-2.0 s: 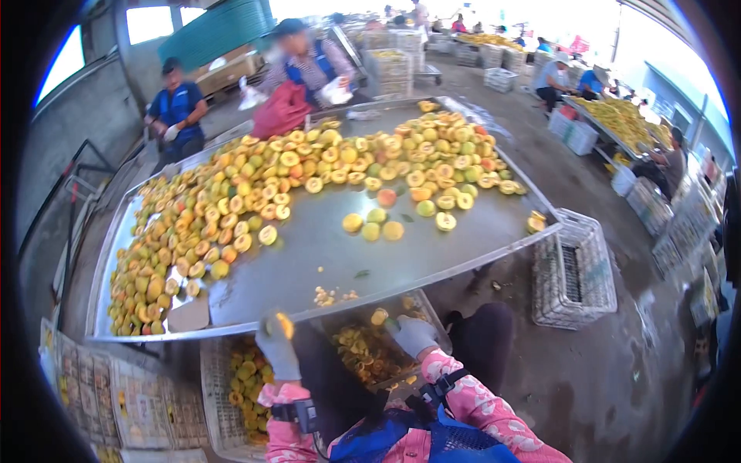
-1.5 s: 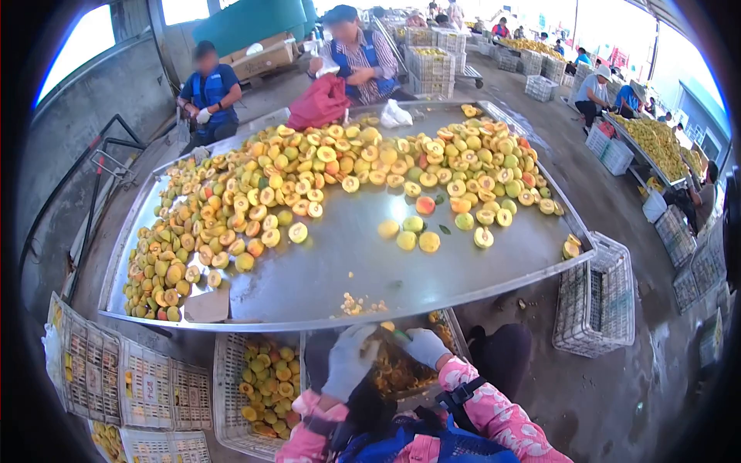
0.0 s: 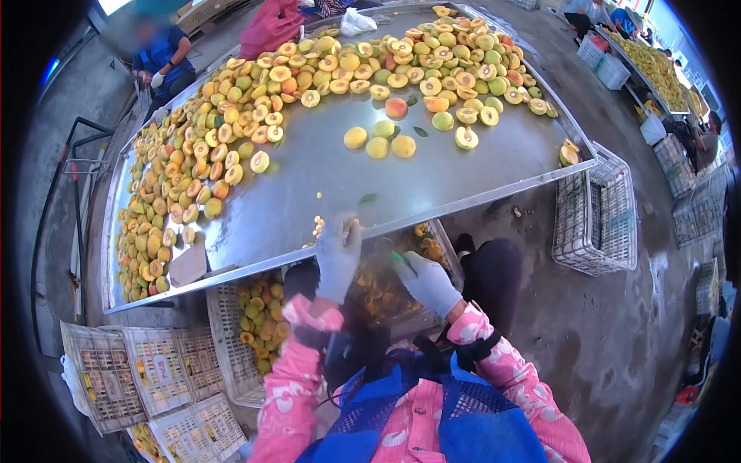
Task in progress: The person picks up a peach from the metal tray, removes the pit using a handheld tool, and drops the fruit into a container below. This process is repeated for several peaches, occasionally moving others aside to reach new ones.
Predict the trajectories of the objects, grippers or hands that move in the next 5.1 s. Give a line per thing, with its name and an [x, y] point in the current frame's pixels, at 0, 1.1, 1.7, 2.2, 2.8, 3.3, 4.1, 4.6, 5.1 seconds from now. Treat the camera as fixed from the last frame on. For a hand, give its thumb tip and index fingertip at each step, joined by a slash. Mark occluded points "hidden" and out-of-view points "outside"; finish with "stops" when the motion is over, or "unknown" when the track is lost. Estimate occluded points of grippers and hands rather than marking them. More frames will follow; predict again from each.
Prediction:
green-handled pitting tool: [398, 258] hidden [376, 292] [384, 295] [396, 251] [402, 224] [391, 265] [381, 298] [386, 297]
yellow-orange peach half: [355, 138] [369, 236] [374, 252] [387, 260] hidden hidden hidden hidden hidden
yellow-green peach half: [377, 147] [377, 147] [377, 147] [377, 147] [377, 147] [389, 197] [377, 259] [384, 263] [390, 265]
left hand: [354, 224]/[351, 215] [341, 212]/[368, 209] [350, 233]/[370, 236] [378, 235]/[393, 244] [363, 194]/[353, 171] [395, 198]/[385, 184] [358, 223]/[383, 231] [376, 231]/[391, 247] [384, 229]/[398, 248]
right hand: [397, 263]/[407, 267] [380, 258]/[373, 280] [379, 275]/[375, 313] [388, 275]/[391, 314] [378, 254]/[387, 257] [402, 229]/[397, 239] [375, 269]/[370, 296] [383, 270]/[377, 315] [390, 271]/[388, 316]

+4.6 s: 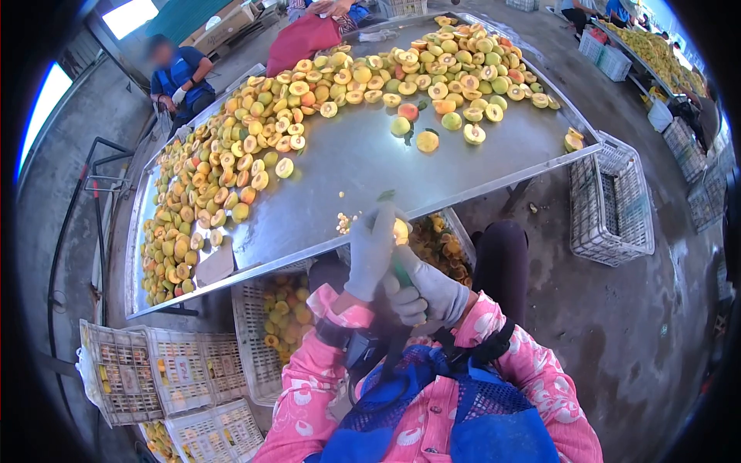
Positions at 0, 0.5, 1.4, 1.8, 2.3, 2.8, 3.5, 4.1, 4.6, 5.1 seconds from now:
green-handled pitting tool: [399, 270] [404, 269] [409, 251] [462, 221] hidden hidden [406, 269] [410, 270] [423, 261] [487, 132]
yellow-green peach half: [399, 231] [405, 233] [278, 285] hidden hidden hidden hidden hidden hidden hidden
golden peach half: [427, 141] [427, 141] [427, 141] [432, 148] [409, 207] [398, 228] [405, 240] [407, 238] hidden hidden
left hand: [392, 208]/[407, 224] [399, 208]/[414, 226] [307, 220]/[300, 211] [438, 151]/[432, 136] [387, 190]/[410, 193] [386, 207]/[401, 213] [402, 212]/[416, 230] [393, 211]/[410, 224] [283, 271]/[284, 271] [303, 210]/[300, 202]
right hand: [400, 244]/[396, 286] [407, 245]/[406, 286] [406, 250]/[407, 261] [460, 222]/[454, 231] [416, 227]/[409, 238] [401, 243]/[395, 277] [410, 249]/[411, 286] [416, 250]/[421, 288] [422, 245]/[421, 276] [476, 135]/[483, 141]

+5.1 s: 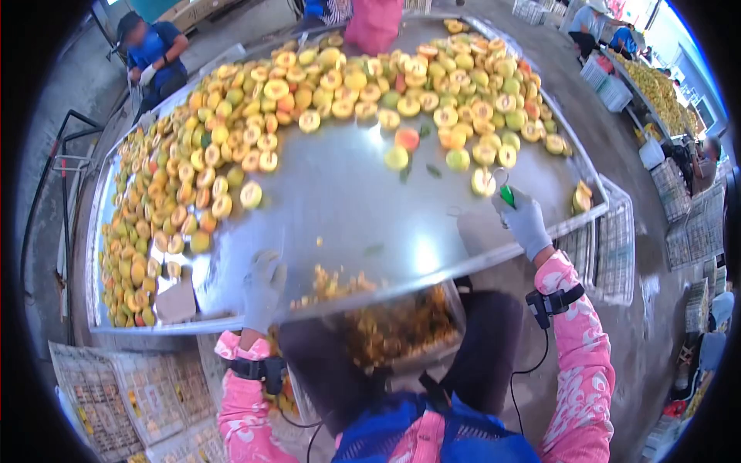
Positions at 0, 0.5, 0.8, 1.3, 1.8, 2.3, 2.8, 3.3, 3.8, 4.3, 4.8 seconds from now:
green-handled pitting tool: [506, 193] [502, 129] [479, 102] [445, 102] [474, 157] [506, 204] [503, 205] [509, 199] [450, 350] [442, 350] hidden
orange peach half: hidden hidden hidden hidden hidden hidden [368, 345] [410, 347] [406, 365] [393, 355] [395, 360]
bunch of peach halves: hidden [406, 131] [385, 174] [392, 168] [403, 227] [402, 225] [408, 211] stops
left hand: [274, 265]/[271, 253] [267, 152]/[248, 139] [299, 137]/[287, 118] [324, 126]/[314, 108] [352, 150]/[351, 132] [359, 125]/[363, 123] [375, 347]/[375, 329] [412, 346]/[409, 333] [402, 363]/[420, 354] [381, 361]/[400, 340] [382, 372]/[399, 346]
right hand: [494, 196]/[499, 202] [498, 129]/[503, 124] [475, 105]/[476, 102] [443, 102]/[441, 95] [465, 164]/[463, 151] [502, 207]/[505, 193] [498, 204]/[501, 195] [504, 201]/[509, 193] [436, 361]/[435, 339] [433, 360]/[430, 356] [404, 382]/[397, 382]

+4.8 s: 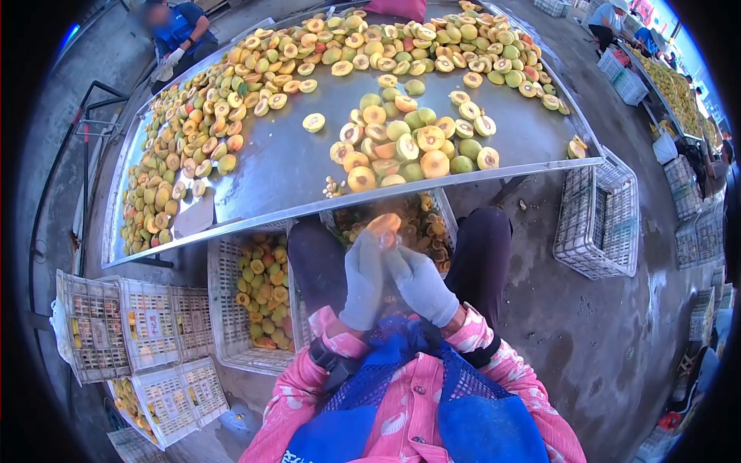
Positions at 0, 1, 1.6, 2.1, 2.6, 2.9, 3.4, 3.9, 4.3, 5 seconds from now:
green-handled pitting tool: hidden hidden [406, 268] [412, 248] [416, 233] [420, 211] [419, 228] [415, 250] hidden hidden
orange peach half: [383, 228] [407, 226] [390, 216] hidden hidden hidden hidden hidden hidden hidden
large orange peach half: [361, 179] [361, 179] [361, 179] [361, 179] [374, 185] [386, 190] [394, 213] [406, 223] [408, 224] [441, 224]
left hand: [369, 232]/[388, 219] [390, 231]/[408, 218] [378, 207]/[397, 211] [285, 205]/[276, 195] [366, 176]/[343, 174] [426, 186]/[418, 180] [431, 201]/[432, 199] [378, 199]/[411, 203] [393, 208]/[405, 207] [438, 200]/[442, 199]
right hand: [390, 254]/[384, 260] [410, 240]/[401, 267] [399, 245]/[401, 277] [392, 237]/[403, 236] [411, 243]/[419, 238] [414, 218]/[424, 217] [415, 233]/[407, 237] [410, 251]/[409, 245] [411, 251]/[405, 248] [427, 239]/[401, 271]

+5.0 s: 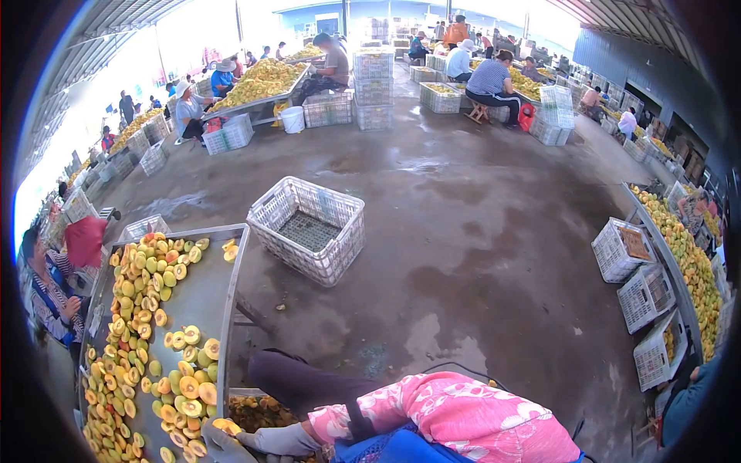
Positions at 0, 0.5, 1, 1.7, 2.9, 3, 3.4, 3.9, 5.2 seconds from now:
green-handled pitting tool: hidden [260, 457] outside [254, 440] outside outside outside [259, 457] hidden
large orange peach half: [227, 428] [237, 434] [234, 462] hidden hidden hidden hidden hidden hidden
yellow peach half: [186, 456] [186, 456] [186, 456] [188, 453] outside outside [220, 458] hidden hidden
red-orange peach half: [196, 454] [196, 454] [196, 454] [196, 454] [196, 454] [196, 454] [196, 454] [201, 456] [211, 450]
left hand: [211, 423]/[215, 418] [229, 441]/[235, 426] outside/[229, 447] [193, 450]/[188, 458] outside/[211, 452] [198, 458]/[214, 447] [205, 451]/[224, 443] [204, 456]/[196, 462] [213, 450]/[208, 443]
right hand: [240, 438]/[261, 462] [246, 443]/outside outside [253, 439]/[276, 449] outside [229, 462]/outside [236, 456]/outside [248, 449]/outside [238, 462]/outside

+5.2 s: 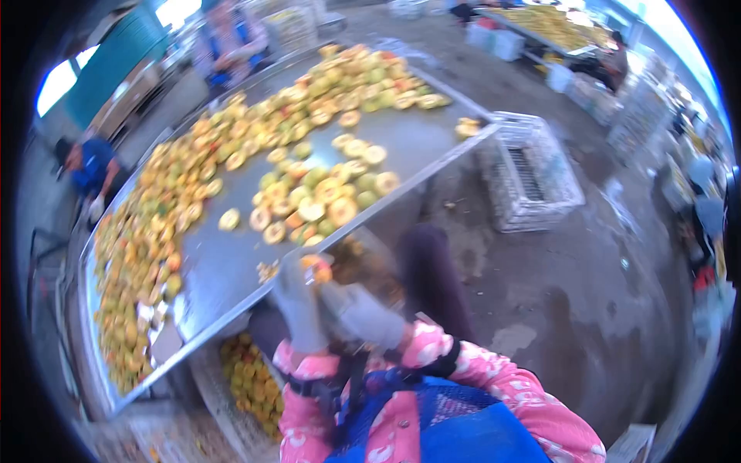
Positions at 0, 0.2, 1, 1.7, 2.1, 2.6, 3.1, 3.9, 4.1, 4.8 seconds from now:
green-handled pitting tool: hidden hidden [345, 297] [344, 304] [314, 302] [342, 292] [339, 286] [329, 276] [319, 294] [312, 306]
reddish peach half: hidden hidden hidden hidden hidden hidden hidden [302, 284] [299, 283] [288, 294]
left hand: [308, 266]/[309, 255] [319, 255]/[320, 248] [323, 250]/[339, 253] [315, 268]/[330, 267] [271, 276]/[271, 272] [290, 206]/[283, 200] [283, 240]/[279, 231] [269, 263]/[300, 262] [274, 264]/[299, 265] [254, 256]/[298, 281]
right hand: [318, 297]/[319, 310] [328, 278]/[325, 314] [339, 279]/[347, 320] [342, 284]/[349, 325] [315, 296]/[325, 327] [340, 297]/[351, 296] [345, 300]/[339, 294] [322, 285]/[325, 291] [316, 294]/[318, 304] [307, 305]/[319, 321]

